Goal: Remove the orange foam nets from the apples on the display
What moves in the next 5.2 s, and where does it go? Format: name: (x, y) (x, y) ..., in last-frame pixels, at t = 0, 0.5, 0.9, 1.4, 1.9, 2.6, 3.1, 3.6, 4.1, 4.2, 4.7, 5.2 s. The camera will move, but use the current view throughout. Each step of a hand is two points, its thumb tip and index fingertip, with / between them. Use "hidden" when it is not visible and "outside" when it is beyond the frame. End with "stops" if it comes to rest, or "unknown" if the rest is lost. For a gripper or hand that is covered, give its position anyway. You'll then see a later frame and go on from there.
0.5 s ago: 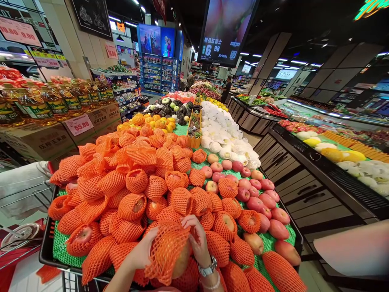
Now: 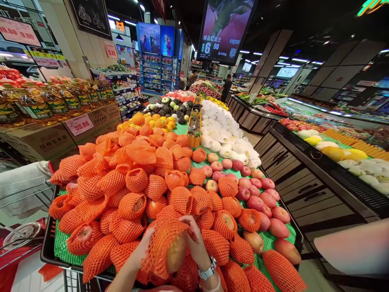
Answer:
apple in orange foam net: (167, 250) (169, 242) (175, 247) (170, 240) (171, 235) (174, 237) (173, 223) (179, 220) (185, 217) (183, 217) (183, 219) (184, 222)
right hand: (182, 229)/(178, 223) (185, 225)/(182, 230) (190, 228)/(186, 227) (180, 235)/(178, 228) (182, 232)/(181, 226) (192, 229)/(192, 221) (195, 235)/(185, 219) unknown

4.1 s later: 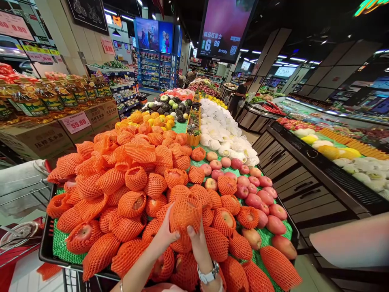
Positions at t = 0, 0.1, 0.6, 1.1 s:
right hand: (186, 225)/(192, 208) (184, 224)/(193, 207) (193, 228)/(189, 211) (203, 232)/(195, 210)

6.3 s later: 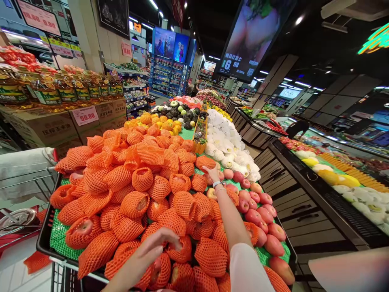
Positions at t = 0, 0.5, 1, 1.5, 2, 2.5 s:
orange foam net sleeve: (125, 260) (133, 263) (152, 236) (178, 230) (185, 227) (184, 228)
left hand: (163, 247)/(176, 243) (118, 281)/(137, 249) (143, 243)/(145, 228) (172, 222)/(168, 207) (167, 228)/(167, 227) (172, 232)/(173, 217)

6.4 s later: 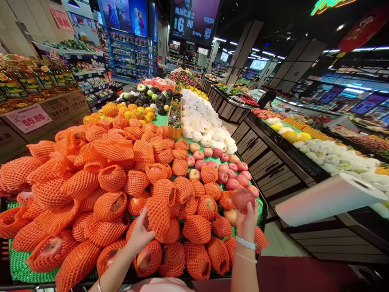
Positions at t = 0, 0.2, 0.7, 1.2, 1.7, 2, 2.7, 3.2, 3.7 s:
orange foam net sleeve: hidden (168, 214) (170, 213) (165, 209) (162, 202) (168, 209) (169, 217) (166, 225) (149, 217)
red apple: (243, 200) (206, 200) (183, 212) (173, 218) (166, 217) (169, 217) (167, 225) (163, 230) (151, 224)
right hand: (248, 202)/(249, 197) (218, 203)/(210, 194) (182, 219)/(181, 200) (164, 224)/(171, 208) (175, 214)/(169, 203) (180, 211)/(176, 207) (173, 208)/(173, 202) (173, 201)/(176, 190) (166, 205)/(164, 198)

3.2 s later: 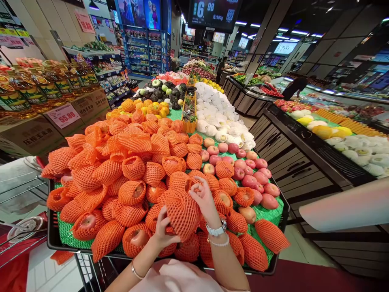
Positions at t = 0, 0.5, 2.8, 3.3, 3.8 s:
orange foam net sleeve: (182, 213) (166, 205) (188, 199) (180, 203) (175, 205)
red apple: (181, 216) (170, 209) (189, 198) (180, 200) (174, 202)
left hand: (183, 234)/(171, 218) (154, 210)/(165, 202) (170, 212)/(172, 212) (184, 221)/(174, 186) (183, 216)/(165, 192)
right hand: (189, 191)/(192, 181) (182, 195)/(180, 188) (195, 205)/(194, 189) (181, 210)/(185, 189) (201, 197)/(188, 180)

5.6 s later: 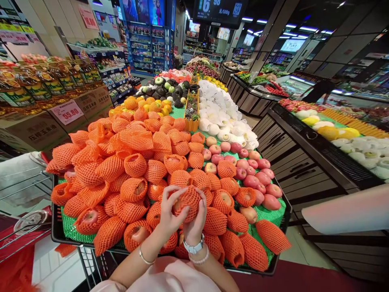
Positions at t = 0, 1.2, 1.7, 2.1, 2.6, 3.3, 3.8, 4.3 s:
orange foam net sleeve: (186, 204) (177, 202) (180, 207) (177, 208) (174, 208) stops
red apple: (186, 204) (177, 202) (180, 207) (177, 208) (174, 208) stops
left hand: (188, 206)/(187, 190) (157, 194)/(165, 191) (166, 196)/(168, 189) (163, 196)/(166, 196) (160, 195)/(162, 195) (159, 196)/(165, 194) (161, 195)/(166, 191) (164, 195)/(169, 190)

